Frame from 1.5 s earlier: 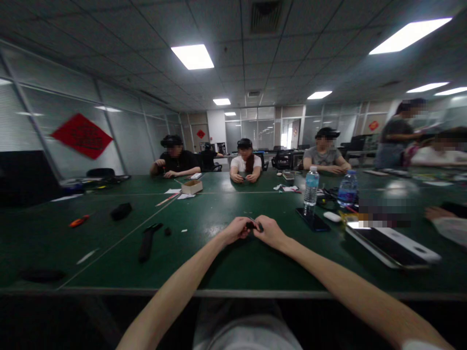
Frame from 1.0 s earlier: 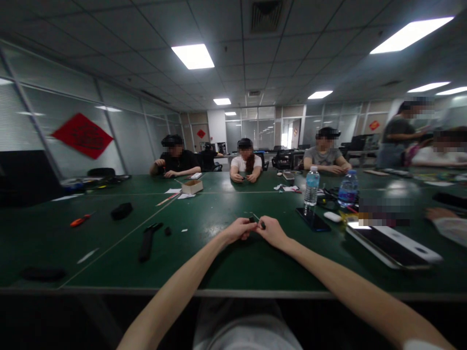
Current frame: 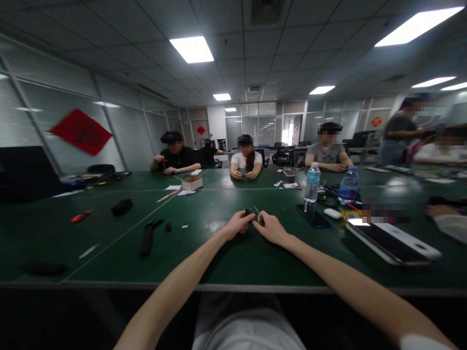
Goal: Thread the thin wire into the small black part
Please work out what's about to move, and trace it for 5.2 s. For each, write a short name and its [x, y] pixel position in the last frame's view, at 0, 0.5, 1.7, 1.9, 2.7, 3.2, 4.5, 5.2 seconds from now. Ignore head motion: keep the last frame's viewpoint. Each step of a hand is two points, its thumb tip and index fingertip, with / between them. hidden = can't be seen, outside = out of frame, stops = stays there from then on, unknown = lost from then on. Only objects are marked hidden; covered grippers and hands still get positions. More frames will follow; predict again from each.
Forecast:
thin metal tool with dark handle: [260, 216] [258, 215] [255, 222] [254, 222] [254, 222] [249, 225] [282, 203] [267, 210]
left hand: [254, 216]/[253, 219] [248, 212]/[247, 217] [237, 202]/[243, 214] [237, 203]/[243, 214] [240, 205]/[244, 216] [238, 206]/[242, 219] [247, 209]/[247, 215] [250, 217]/[250, 216]
right hand: [256, 222]/[259, 222] [256, 225]/[258, 222] [257, 227]/[251, 221] [257, 226]/[251, 221] [258, 227]/[251, 223] [252, 228]/[247, 226] [281, 211]/[283, 210] [267, 218]/[269, 216]

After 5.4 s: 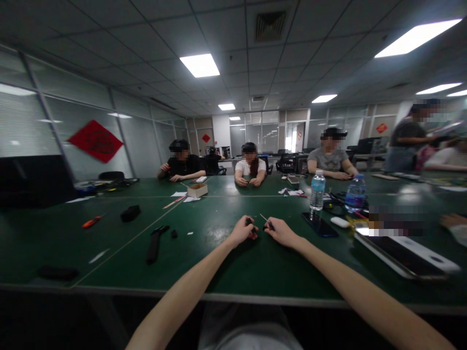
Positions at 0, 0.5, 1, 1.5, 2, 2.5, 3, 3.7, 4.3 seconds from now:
small black plastic device: [250, 225] [252, 225] [257, 228] stops
left hand: [254, 226]/[254, 221] [259, 226]/[258, 224] [263, 229]/[263, 230] [263, 233]/[263, 231] stops

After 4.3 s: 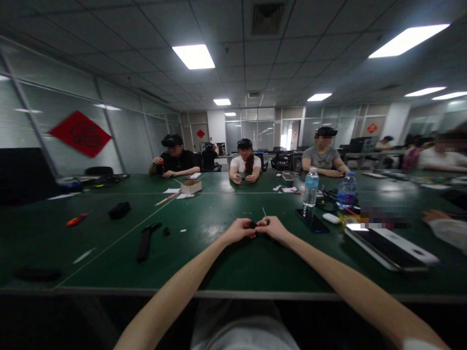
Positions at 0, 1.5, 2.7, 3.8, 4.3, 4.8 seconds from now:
small black plastic device: [252, 225] [242, 221] [240, 220] [238, 217] [241, 218] [243, 217]
thin metal tool with dark handle: [266, 217] [257, 225] [251, 228] [281, 205] [258, 218] [261, 218]
left hand: [257, 233]/[257, 228] [244, 212]/[247, 219] [240, 211]/[243, 221] [239, 209]/[241, 218] [244, 213]/[244, 219] [250, 217]/[250, 220]
right hand: [257, 230]/[262, 227] [260, 230]/[257, 228] [252, 231]/[247, 232] [278, 207]/[278, 208] [258, 225]/[258, 221] [262, 225]/[261, 221]

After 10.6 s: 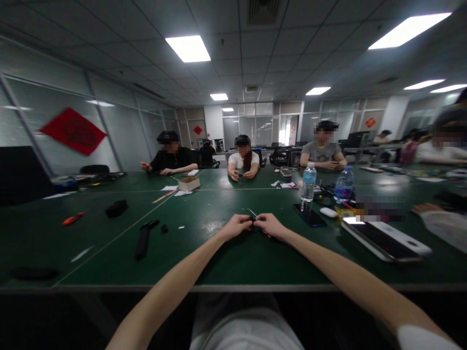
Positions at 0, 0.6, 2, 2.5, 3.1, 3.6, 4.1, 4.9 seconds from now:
small black plastic device: [251, 219] [247, 221] [245, 216] [238, 211] [239, 217] [238, 216] [238, 218] [239, 220]
left hand: [254, 224]/[256, 223] [250, 217]/[253, 221] [249, 213]/[248, 224] [245, 211]/[247, 214] [239, 205]/[242, 218] [235, 205]/[242, 217] [236, 205]/[241, 220] [239, 206]/[243, 221]

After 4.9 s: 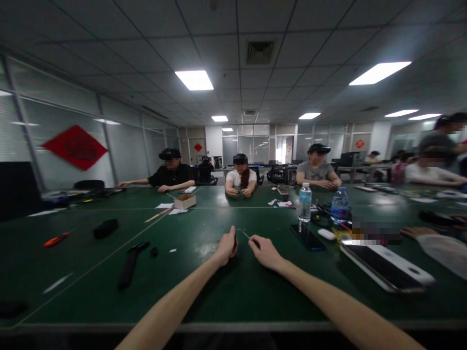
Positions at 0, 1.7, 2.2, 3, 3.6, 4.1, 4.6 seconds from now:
thin metal tool with dark handle: [251, 239] [250, 237] [249, 241] [246, 244] [249, 250] [240, 254] [245, 242]
left hand: [235, 227]/[239, 243] [236, 229]/[240, 244] [234, 228]/[236, 243] [238, 230]/[234, 249] [241, 240]/[234, 256] unknown
right hand: [251, 240]/[248, 243] [251, 239]/[248, 241] [251, 247]/[246, 241] [249, 248]/[247, 246] [252, 251]/[252, 251] [243, 258]/[245, 256] [249, 249]/[247, 245]

